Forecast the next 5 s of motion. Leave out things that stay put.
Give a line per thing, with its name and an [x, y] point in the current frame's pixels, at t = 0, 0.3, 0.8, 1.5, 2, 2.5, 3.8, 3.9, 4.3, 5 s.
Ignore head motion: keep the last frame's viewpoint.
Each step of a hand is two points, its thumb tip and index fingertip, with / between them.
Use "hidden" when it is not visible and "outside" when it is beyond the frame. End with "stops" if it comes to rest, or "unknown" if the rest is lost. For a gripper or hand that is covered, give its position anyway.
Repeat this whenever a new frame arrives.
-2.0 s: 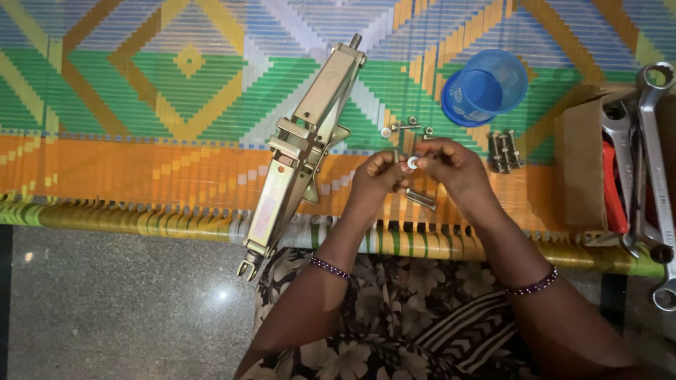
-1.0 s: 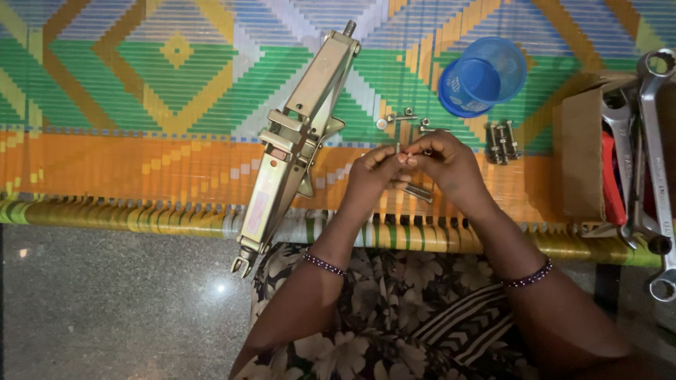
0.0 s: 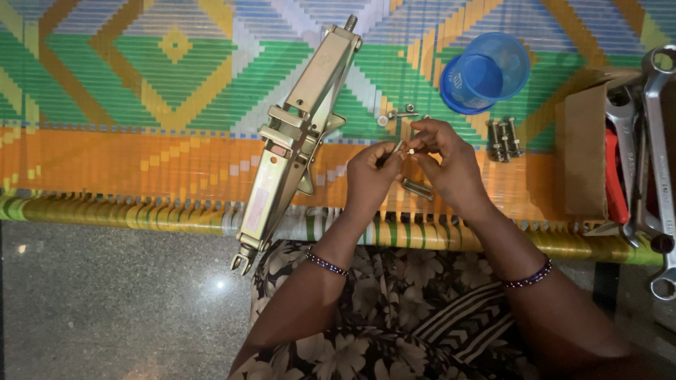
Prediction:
right hand: [415, 155]/[415, 124] [414, 154]/[419, 122] [412, 156]/[414, 124] [416, 158]/[415, 127] [416, 158]/[418, 125] [418, 157]/[421, 136] [413, 162]/[413, 148] [412, 162]/[414, 150] [418, 162]/[419, 142] [424, 153]/[427, 145]

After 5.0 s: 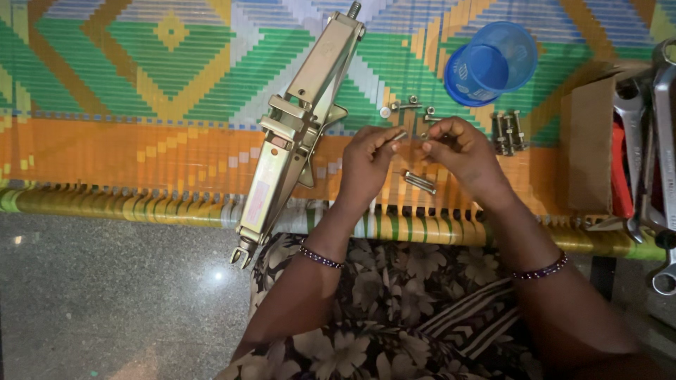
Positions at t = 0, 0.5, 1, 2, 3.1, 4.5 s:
steel hex bolt: [397, 137] [411, 143] [410, 143] [412, 158] [412, 151] [418, 146]
small steel hex nut: [425, 137] [420, 142] [418, 143] [419, 157] [418, 149] [413, 147]
left hand: [396, 144]/[399, 127] [403, 146]/[404, 137] [400, 146]/[404, 137] [404, 152]/[407, 153] [401, 147]/[406, 143] [411, 153]/[412, 137]
right hand: [427, 145]/[430, 136] [425, 147]/[424, 136] [423, 146]/[422, 138] [424, 156]/[423, 150] [422, 155]/[420, 142] [433, 145]/[427, 130]

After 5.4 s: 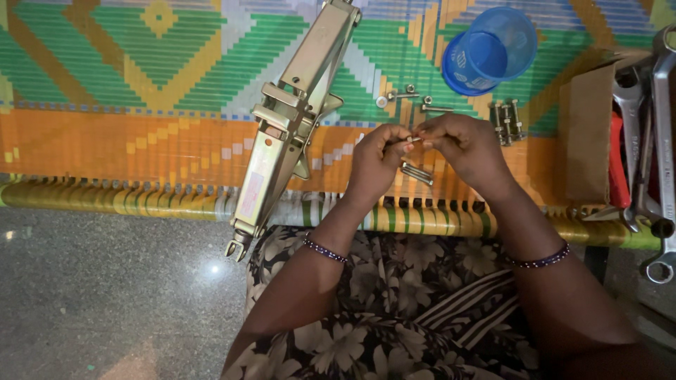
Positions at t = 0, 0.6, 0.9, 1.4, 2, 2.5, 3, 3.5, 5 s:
small steel hex nut: [410, 139] hidden hidden hidden hidden [414, 143] [418, 144] [422, 146] [417, 138]
left hand: [408, 145]/[408, 138] [406, 143]/[410, 143] [404, 142]/[407, 139] [406, 143]/[409, 140] [407, 147]/[410, 143] [408, 145]/[412, 141] [407, 143]/[414, 140] [415, 154]/[411, 147] [421, 150]/[427, 154]
right hand: [428, 138]/[424, 136] [422, 142]/[417, 125] [426, 135]/[425, 125] [422, 142]/[420, 136] [422, 133]/[428, 137] [427, 143]/[425, 132] [422, 142]/[423, 124] [428, 129]/[432, 131] [422, 135]/[412, 118]

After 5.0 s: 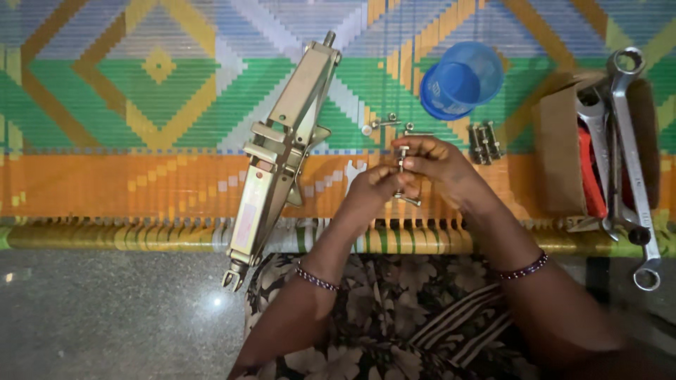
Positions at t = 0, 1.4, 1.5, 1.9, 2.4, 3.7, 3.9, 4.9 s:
steel hex bolt: [402, 159] [400, 154] [402, 156] [483, 149] hidden [500, 143] stops
steel hex bolt: [410, 198] [410, 198] [410, 198] [410, 198] [410, 198] [392, 167] [383, 174] [383, 174]
steel hex bolt: [409, 202] [409, 202] [409, 202] [409, 202] [409, 202] [395, 171] [391, 181] [391, 181]
left hand: [405, 174]/[412, 177] [394, 169]/[397, 172] [398, 171]/[403, 173] [391, 167]/[393, 160] [391, 167]/[392, 158] [384, 175]/[383, 162] [352, 156]/[354, 148] [390, 175]/[384, 165]
right hand: [405, 160]/[395, 144] [398, 158]/[389, 145] [403, 157]/[395, 143] [481, 136]/[483, 126] [487, 126]/[485, 120] [422, 152]/[415, 141] [408, 150]/[390, 122] [399, 158]/[392, 147]

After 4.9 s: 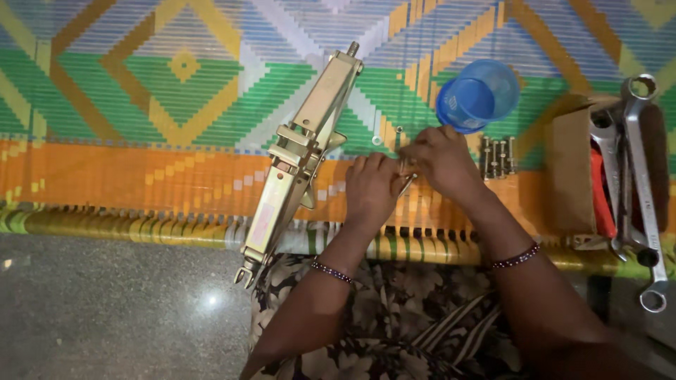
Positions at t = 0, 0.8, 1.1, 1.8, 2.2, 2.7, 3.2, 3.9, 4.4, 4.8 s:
steel hex bolt: [402, 128] [402, 128] [391, 135] [369, 151] [373, 152] [389, 166] [403, 174] [412, 173] [404, 168] [398, 157]
flat steel washer: [377, 140] [377, 140] [377, 140] [377, 140] [377, 140] [401, 155] [425, 170] hidden hidden hidden
left hand: [401, 180]/[396, 170] [388, 170]/[388, 165] [382, 168]/[381, 162] [363, 152]/[371, 152] [375, 154]/[379, 156] [388, 174]/[382, 174] [399, 179]/[393, 177] [412, 179]/[409, 175] [404, 177]/[403, 169] [401, 168]/[399, 164]
right hand: [411, 164]/[405, 153] [440, 154]/[436, 153] [414, 165]/[414, 161] [400, 155]/[384, 142] [430, 139]/[428, 136] [409, 165]/[409, 161] [433, 159]/[431, 152] [431, 172]/[426, 168] [424, 166]/[415, 166] [420, 167]/[416, 163]

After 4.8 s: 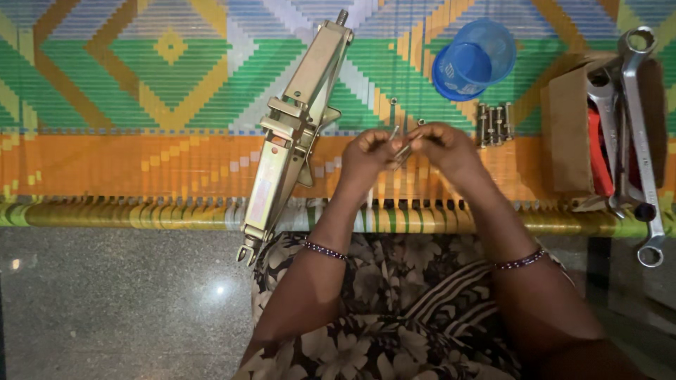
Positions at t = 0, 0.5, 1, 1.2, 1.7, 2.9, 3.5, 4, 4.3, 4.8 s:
steel hex bolt: [394, 133] [388, 134] [413, 156] [414, 149] [414, 153] [405, 158] [404, 156] [413, 154] [401, 149] [400, 149]
left hand: [397, 143]/[395, 139] [388, 141]/[386, 131] [402, 150]/[408, 150] [400, 149]/[404, 149] [405, 158]/[408, 155] [397, 157]/[405, 170] [397, 156]/[406, 165] [404, 152]/[405, 159] [394, 146]/[400, 147] [390, 146]/[396, 152]
right hand: [416, 140]/[413, 137] [421, 149]/[428, 143] [435, 138]/[434, 129] [426, 136]/[426, 128] [422, 153]/[415, 125] [420, 151]/[409, 127] [416, 146]/[412, 122] [420, 136]/[420, 121] [424, 148]/[413, 145] [429, 144]/[414, 140]

